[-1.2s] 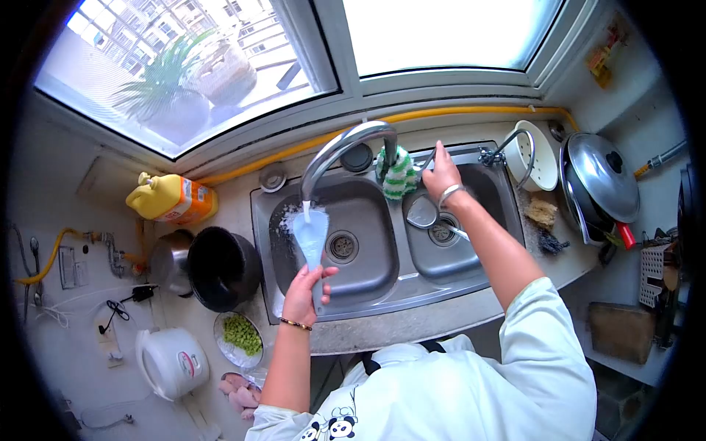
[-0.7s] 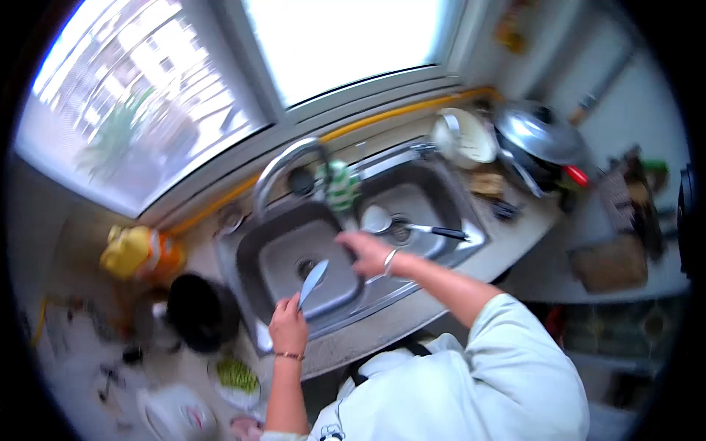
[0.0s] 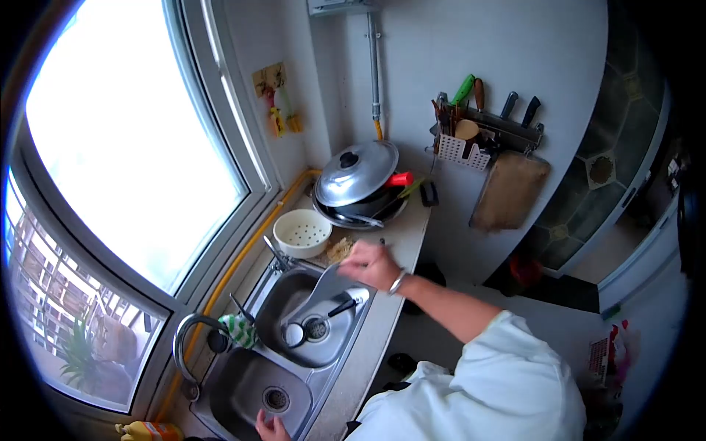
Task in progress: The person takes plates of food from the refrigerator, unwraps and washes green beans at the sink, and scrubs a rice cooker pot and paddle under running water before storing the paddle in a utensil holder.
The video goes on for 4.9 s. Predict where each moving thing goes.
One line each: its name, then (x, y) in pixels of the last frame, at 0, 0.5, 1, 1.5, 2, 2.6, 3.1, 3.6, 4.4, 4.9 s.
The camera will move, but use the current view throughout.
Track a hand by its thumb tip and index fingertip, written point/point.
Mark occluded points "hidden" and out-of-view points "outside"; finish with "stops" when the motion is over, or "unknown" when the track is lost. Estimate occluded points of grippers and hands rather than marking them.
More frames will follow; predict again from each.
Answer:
light blue rice paddle: (327, 288) (514, 102) (500, 108) (474, 94) hidden hidden hidden hidden hidden hidden
left hand: (278, 417)/(260, 411) (321, 381)/(306, 378) (352, 362)/(338, 355) (357, 366)/(343, 361) (341, 402)/(335, 380) outside/(336, 436) outside outside (519, 354)/(523, 355) (509, 350)/(509, 352)
right hand: (344, 271)/(345, 266) (535, 97)/(535, 97) (506, 101)/(507, 100) (479, 93)/(478, 90) (471, 94)/(466, 92) (363, 218)/(349, 220) (321, 314)/(311, 319) (299, 367)/(289, 361) outside outside

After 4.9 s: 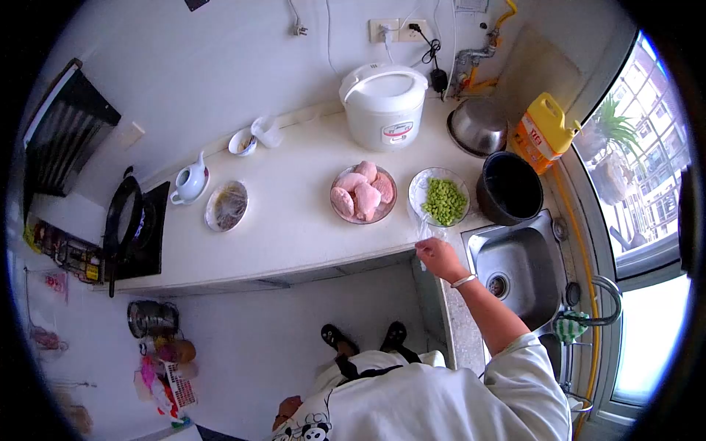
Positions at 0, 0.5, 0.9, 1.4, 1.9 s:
plate of green beans: (439, 197) (439, 197) (439, 197) (439, 192) (291, 196)
clear plastic wrap: (426, 232) (411, 241) (421, 243) (427, 243) (315, 256)
left hand: (303, 405)/(300, 401) (290, 389)/(288, 383) (261, 384)/(259, 382) (291, 367)/(290, 364) (275, 367)/(278, 363)
right hand: (420, 254)/(419, 245) (433, 233)/(432, 229) (447, 225)/(445, 229) (458, 230)/(459, 227) (354, 232)/(351, 221)

